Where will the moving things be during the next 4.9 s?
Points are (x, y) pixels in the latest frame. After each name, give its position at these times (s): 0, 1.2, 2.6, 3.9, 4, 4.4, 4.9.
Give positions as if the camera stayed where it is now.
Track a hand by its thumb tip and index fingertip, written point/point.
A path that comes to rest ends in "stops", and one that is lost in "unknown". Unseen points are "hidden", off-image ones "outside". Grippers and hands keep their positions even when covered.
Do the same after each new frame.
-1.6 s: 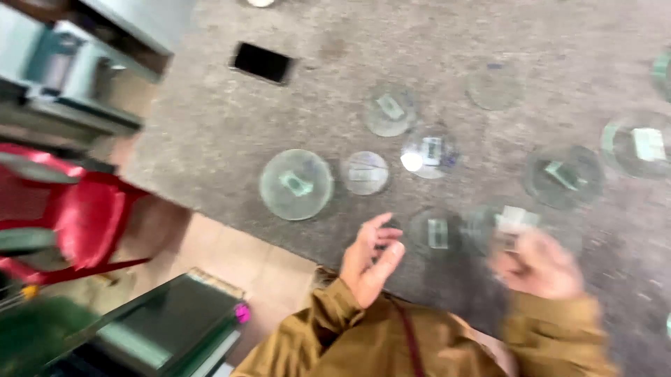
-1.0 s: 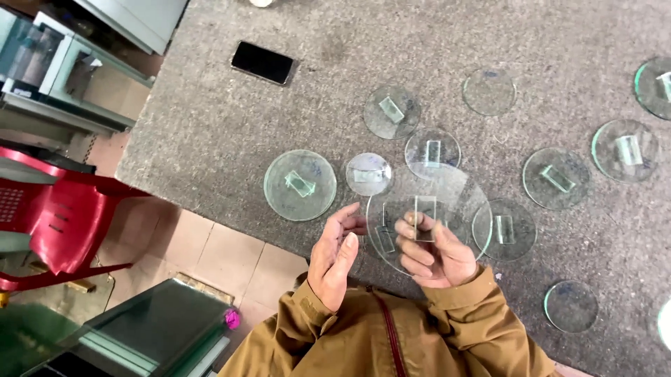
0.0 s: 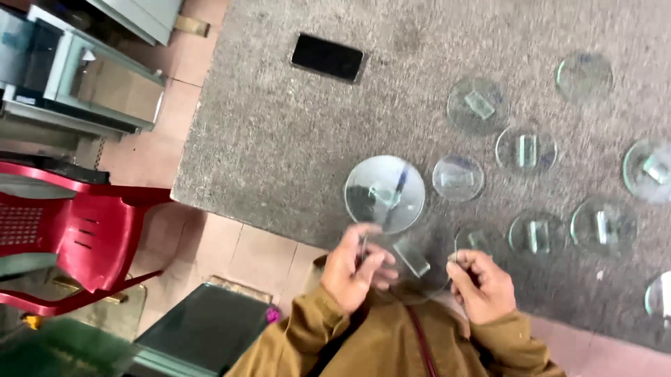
round glass lid with rectangular handle: (409, 259) (384, 226) (381, 198) stops
left hand: (382, 254)/(380, 235) (348, 220)/(353, 202) (343, 180)/(351, 170) stops
right hand: (452, 267)/(451, 267) (422, 242)/(427, 233) (416, 217)/(419, 214) stops

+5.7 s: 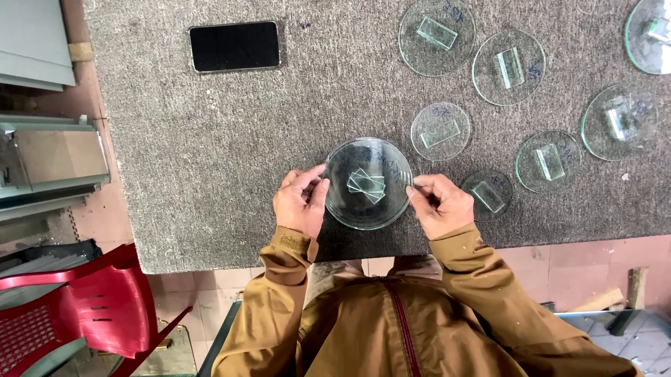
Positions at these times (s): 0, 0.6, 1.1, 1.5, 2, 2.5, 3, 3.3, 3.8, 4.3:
left hand: (322, 181)/(321, 167) (321, 181)/(321, 169) (322, 182)/(321, 169) (322, 184)/(321, 170) (322, 184)/(321, 171) (322, 185)/(320, 173) (322, 185)/(320, 173) (322, 185)/(320, 173) (320, 184)/(316, 171) (329, 198)/(314, 171)

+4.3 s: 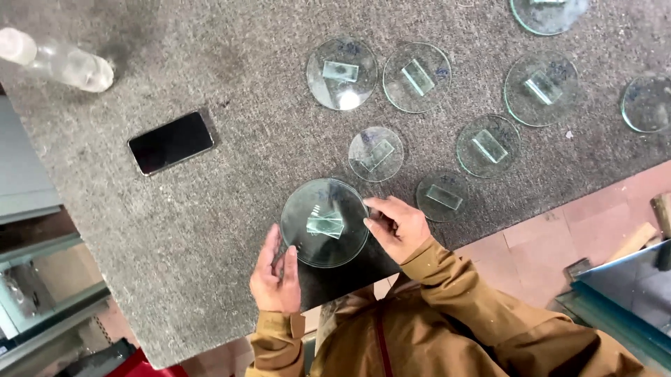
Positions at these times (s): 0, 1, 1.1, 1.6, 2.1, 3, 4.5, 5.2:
left hand: (291, 249)/(273, 227) (283, 253)/(275, 229) (284, 252)/(274, 228) (291, 249)/(281, 226) (256, 267)/(227, 257) (258, 279)/(236, 259) (299, 258)/(276, 234) (299, 257)/(277, 234)
right hand: (367, 221)/(363, 204) (369, 223)/(365, 205) (368, 222)/(365, 206) (375, 220)/(371, 204) (396, 230)/(393, 228) (386, 227)/(382, 208) (376, 233)/(368, 206) (374, 234)/(367, 206)

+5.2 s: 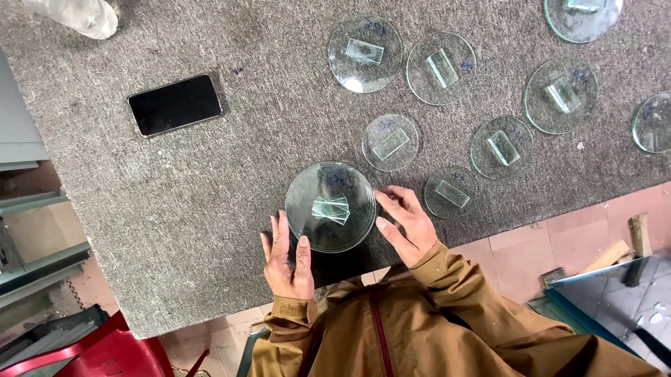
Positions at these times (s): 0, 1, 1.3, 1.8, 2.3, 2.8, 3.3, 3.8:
left hand: (303, 237)/(282, 211) (303, 238)/(281, 212) (303, 239)/(281, 213) (301, 238)/(279, 212) (303, 239)/(280, 212) (304, 240)/(281, 213) (305, 240)/(281, 213) (309, 250)/(273, 217)

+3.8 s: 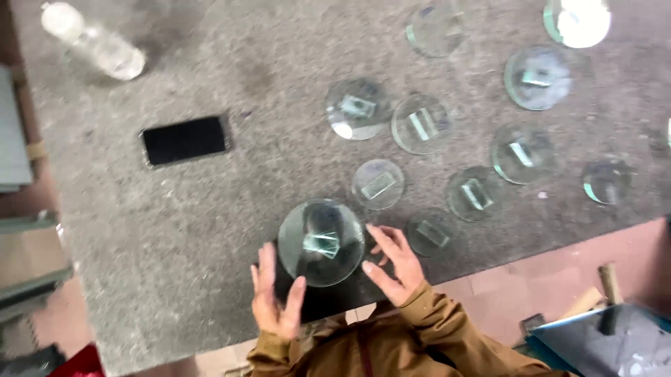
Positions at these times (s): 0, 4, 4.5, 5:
left hand: (299, 281)/(266, 249) (535, 202)/(510, 194) (502, 262)/(479, 261) (546, 223)/(507, 210)
right hand: (365, 265)/(368, 227) (663, 21)/(663, 28) unknown

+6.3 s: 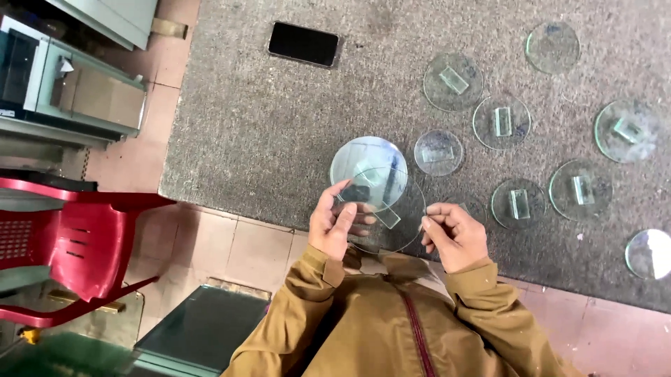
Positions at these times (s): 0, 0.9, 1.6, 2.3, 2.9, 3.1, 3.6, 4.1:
round glass lid with rectangular handle: (382, 210) (376, 192) (367, 174) stops
left hand: (351, 204)/(351, 181) (336, 189)/(339, 174) (341, 145)/(354, 137) (334, 152)/(342, 145) (334, 151)/(343, 143) (337, 148)/(345, 140) (336, 147)/(344, 137) (334, 148)/(341, 137)
right hand: (426, 220)/(429, 211) (419, 201)/(419, 195) (396, 199)/(397, 198) stops

